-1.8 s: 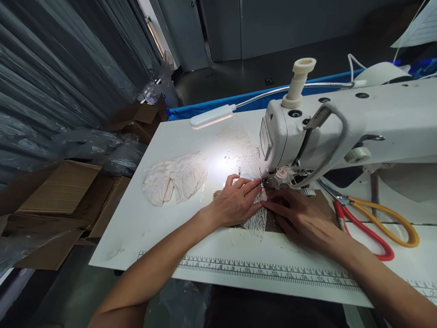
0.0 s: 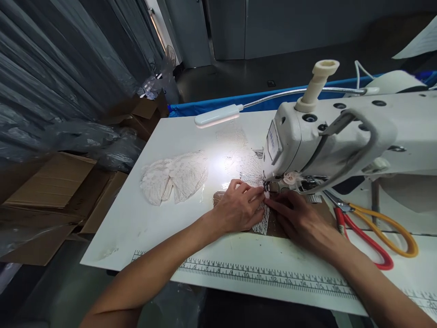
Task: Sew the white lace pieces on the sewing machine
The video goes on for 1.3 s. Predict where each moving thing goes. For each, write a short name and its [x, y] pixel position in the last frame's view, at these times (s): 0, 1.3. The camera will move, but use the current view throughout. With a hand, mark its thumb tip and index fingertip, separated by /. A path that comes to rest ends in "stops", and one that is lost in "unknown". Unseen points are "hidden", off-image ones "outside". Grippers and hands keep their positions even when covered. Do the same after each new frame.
left hand: [265, 210]/[266, 199] [264, 219]/[262, 213]
right hand: [280, 214]/[264, 201] [293, 204]/[281, 203]

